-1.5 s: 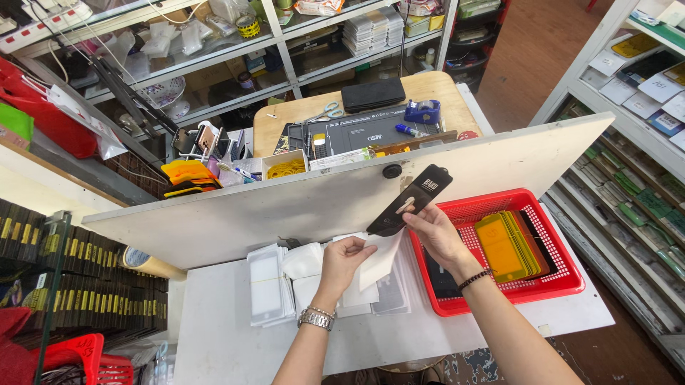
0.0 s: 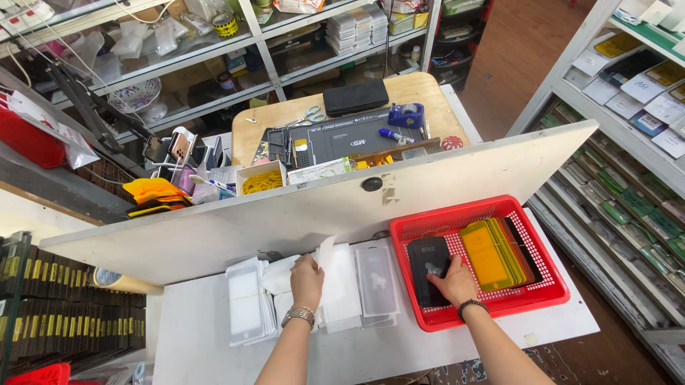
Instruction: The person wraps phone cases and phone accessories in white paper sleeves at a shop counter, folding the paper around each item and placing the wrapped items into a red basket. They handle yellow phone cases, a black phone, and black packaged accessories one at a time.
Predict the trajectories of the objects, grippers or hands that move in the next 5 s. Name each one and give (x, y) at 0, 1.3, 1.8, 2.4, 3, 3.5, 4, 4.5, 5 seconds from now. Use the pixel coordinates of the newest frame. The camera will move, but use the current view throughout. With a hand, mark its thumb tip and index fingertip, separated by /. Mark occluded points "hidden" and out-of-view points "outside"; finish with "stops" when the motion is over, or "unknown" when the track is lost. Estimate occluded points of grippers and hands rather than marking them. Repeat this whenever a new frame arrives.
black screen protector: (430, 269) (380, 241) (355, 278) (373, 293) (373, 293) (373, 293) (373, 293) hidden hidden
white translucent sleeve: (324, 260) (369, 292) (354, 280) (375, 294) (375, 294) (375, 294) (375, 294) hidden hidden
black screen protector: hidden (431, 272) (431, 272) (439, 267) (423, 256) (415, 195) (397, 225) (375, 289) (376, 288)
white translucent sleeve: hidden hidden hidden (336, 279) (336, 279) (364, 266) (371, 268) (374, 288) (377, 289)
left hand: (323, 264)/(314, 256) (372, 261)/(380, 261) (353, 245)/(348, 250) (330, 275)/(313, 258) (318, 265)/(304, 242) (361, 251)/(352, 256) (371, 256)/(374, 255) (375, 252)/(381, 254) (338, 267)/(306, 256)
right hand: (423, 274)/(452, 253) (395, 202)/(392, 188) (435, 239)/(443, 231) (434, 268)/(451, 254) (426, 256)/(424, 247) (414, 205)/(412, 196) (399, 230)/(395, 217) (392, 251)/(385, 240) (417, 275)/(446, 254)

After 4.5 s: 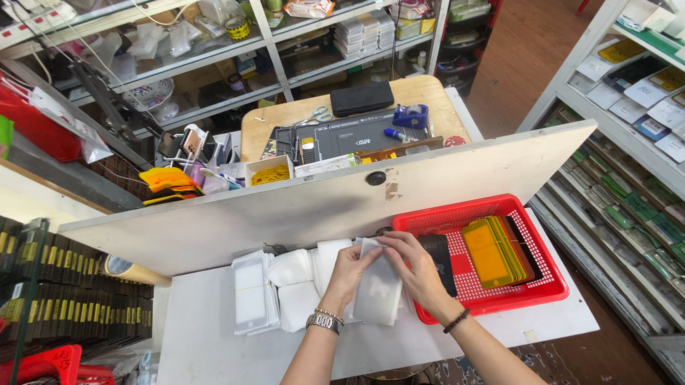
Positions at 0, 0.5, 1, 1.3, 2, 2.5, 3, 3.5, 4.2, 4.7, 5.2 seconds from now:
black screen protector: (439, 262) (439, 262) (435, 225) (418, 195) (420, 198) (393, 224) (378, 269) (374, 295) stops
white translucent sleeve: hidden (337, 280) (342, 266) (368, 254) (362, 248) (373, 266) (378, 272) (374, 295) stops
black screen protector: hidden hidden (430, 271) (430, 271) (430, 271) (430, 271) (430, 271) (430, 265) (451, 189) (425, 205) (398, 218)
white translucent sleeve: hidden hidden hidden hidden hidden hidden hidden (337, 278) (376, 249) (381, 253) (383, 261)
left hand: (380, 248)/(385, 251) (342, 264)/(311, 253) (339, 243)/(338, 243) (364, 246)/(358, 243) (356, 247)/(356, 248) (368, 248)/(373, 246) (350, 238)/(353, 244) (337, 269)/(315, 264) (370, 247)/(366, 247) (375, 249)/(379, 247) (375, 252)/(381, 254)
right hand: (396, 247)/(389, 236) (420, 274)/(449, 254) (435, 231)/(434, 221) (419, 203)/(417, 194) (423, 205)/(423, 197) (395, 232)/(390, 221) (389, 251)/(391, 225) (418, 268)/(450, 255) (455, 203)/(456, 190) (429, 210)/(428, 198) (419, 190)/(423, 167)

